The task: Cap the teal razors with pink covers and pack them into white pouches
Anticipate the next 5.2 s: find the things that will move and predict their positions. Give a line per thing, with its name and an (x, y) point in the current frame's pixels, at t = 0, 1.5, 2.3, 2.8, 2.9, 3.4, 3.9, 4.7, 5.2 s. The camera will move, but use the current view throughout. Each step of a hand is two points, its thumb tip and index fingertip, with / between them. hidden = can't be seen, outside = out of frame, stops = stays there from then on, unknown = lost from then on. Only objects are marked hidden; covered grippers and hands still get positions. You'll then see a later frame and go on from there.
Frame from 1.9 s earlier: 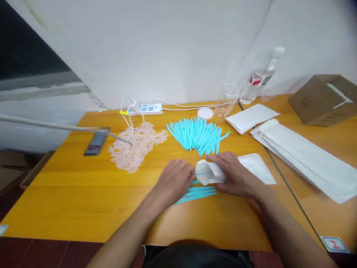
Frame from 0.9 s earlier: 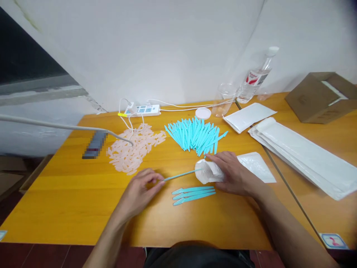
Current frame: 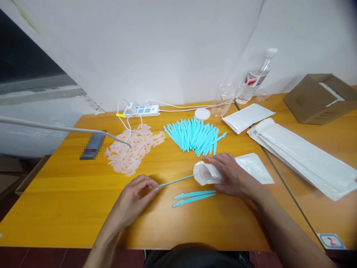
white pouch: (238, 170) (237, 171) (234, 173) (232, 173) (232, 171) (227, 163) (217, 167) (251, 87) (247, 114)
teal razor: (194, 199) (194, 199) (186, 209) (200, 179) hidden hidden hidden hidden hidden
left hand: (154, 189)/(154, 191) (201, 185)/(204, 182) (175, 191)/(181, 186) (192, 185)/(197, 181) (204, 189)/(210, 178) (196, 208)/(180, 167) (206, 165)/(198, 143) (237, 72)/(249, 53) (250, 137)/(250, 137)
right hand: (217, 181)/(204, 160) (212, 184)/(199, 162) (214, 185)/(199, 163) (210, 187)/(197, 161) (208, 187)/(199, 157) (215, 168)/(208, 156) (208, 184)/(207, 153) (240, 129)/(238, 132) (244, 135)/(241, 140)

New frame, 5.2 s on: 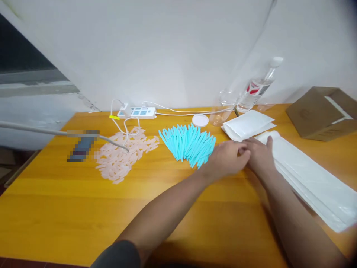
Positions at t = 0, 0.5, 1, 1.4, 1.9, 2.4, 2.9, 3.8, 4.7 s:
teal razor: hidden hidden hidden hidden (176, 164) (171, 186) (173, 186) (179, 185) (178, 185)
pink razor cover: hidden hidden hidden hidden hidden hidden (147, 171) (170, 185) hidden
left hand: (249, 152)/(249, 151) (140, 184)/(142, 186) (159, 158)/(160, 155) (176, 154)/(177, 159) (181, 178)/(181, 187) (148, 153)/(149, 154) (149, 172)/(154, 169) (167, 186)/(170, 185) (180, 170)/(181, 181)
right hand: (243, 147)/(240, 152) (154, 223)/(167, 234) (184, 165)/(190, 174) (191, 161)/(195, 171) (176, 166)/(177, 173) (180, 190)/(181, 196) (183, 189)/(183, 195) (182, 183)/(182, 185) (179, 155)/(179, 163)

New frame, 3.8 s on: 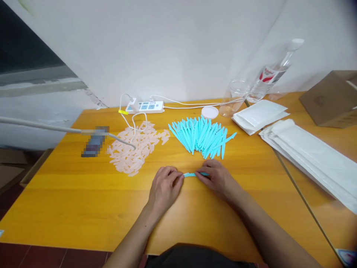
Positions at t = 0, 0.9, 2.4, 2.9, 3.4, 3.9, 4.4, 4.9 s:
teal razor: hidden (193, 148) hidden hidden (196, 171) (196, 171) (199, 173) (199, 173)
pink razor cover: hidden hidden (176, 162) (181, 167) (184, 170) (183, 172) stops
left hand: (183, 176)/(185, 175) (197, 160)/(197, 171) (173, 166)/(175, 162) (179, 169)/(182, 170) (181, 171)/(183, 176) (190, 178)/(193, 166) (186, 177)/(189, 165) (163, 144)/(165, 140)
right hand: (197, 173)/(196, 175) (196, 145)/(194, 153) unknown

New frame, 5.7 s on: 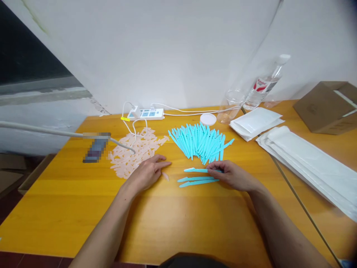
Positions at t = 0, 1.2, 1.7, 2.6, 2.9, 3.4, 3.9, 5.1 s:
teal razor: (201, 170) (198, 175) (198, 179) stops
teal razor: (228, 144) (228, 144) (229, 145) (204, 167) (202, 169) (200, 173) (199, 172) (196, 178)
pink razor cover: hidden hidden hidden hidden hidden (176, 170) (189, 172) hidden
left hand: (158, 169)/(171, 164) (190, 181)/(194, 170) (191, 188)/(196, 172) (165, 149)/(165, 150) (168, 160)/(173, 158) (176, 170)/(175, 175) (188, 170)/(185, 179) (172, 179)/(173, 163)
right hand: (207, 171)/(211, 177) (201, 173)/(202, 180) (223, 146)/(227, 155) (208, 166)/(217, 176) (207, 170)/(214, 178) (206, 172)/(214, 180) (200, 173)/(200, 179) (229, 154)/(231, 155)

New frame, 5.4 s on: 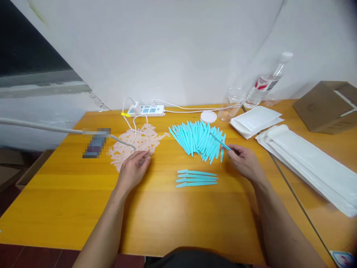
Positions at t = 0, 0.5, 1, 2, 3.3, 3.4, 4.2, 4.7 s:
teal razor: (221, 144) (201, 155) (197, 161) (195, 170) (200, 181) stops
teal razor: hidden hidden hidden (223, 149) (226, 149) (223, 154) (194, 164) (197, 166)
pink razor cover: hidden hidden hidden hidden (161, 163) (163, 162) (182, 163) hidden
left hand: (150, 158)/(151, 153) (161, 147)/(163, 147) (174, 159)/(173, 159) (166, 171)/(165, 166) (161, 159)/(160, 157) (162, 159)/(162, 157) (181, 162)/(181, 168) (188, 180)/(194, 167)
right hand: (228, 152)/(223, 151) (206, 158)/(204, 162) (203, 163)/(201, 167) (198, 170)/(198, 176) (227, 153)/(226, 151) (220, 156)/(218, 154) (199, 166)/(198, 168) (202, 165)/(200, 167)

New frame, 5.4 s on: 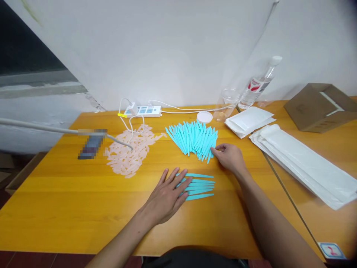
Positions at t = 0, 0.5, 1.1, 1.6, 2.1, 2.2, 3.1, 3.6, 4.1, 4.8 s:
teal razor: hidden (227, 145) (199, 158) (196, 163) (196, 164) (196, 164) (193, 167) (191, 170) stops
pink razor cover: hidden hidden hidden hidden (160, 175) (160, 174) (174, 168) (179, 170) (177, 170) (177, 171)
left hand: (185, 195)/(192, 179) (151, 158)/(153, 152) (153, 151)/(152, 154) (159, 159)/(162, 159) (160, 167)/(162, 165) (158, 174)/(163, 169) (173, 168)/(173, 170) (177, 168)/(177, 171) (177, 172)/(181, 168) (178, 177)/(180, 167)
right hand: (213, 148)/(216, 151) (224, 147)/(226, 147) (201, 161)/(198, 161) (198, 165)/(196, 167) (198, 166)/(196, 168) (198, 166)/(196, 168) (196, 169)/(193, 172) (192, 172)/(190, 174) (196, 168)/(196, 170) (211, 150)/(213, 155)

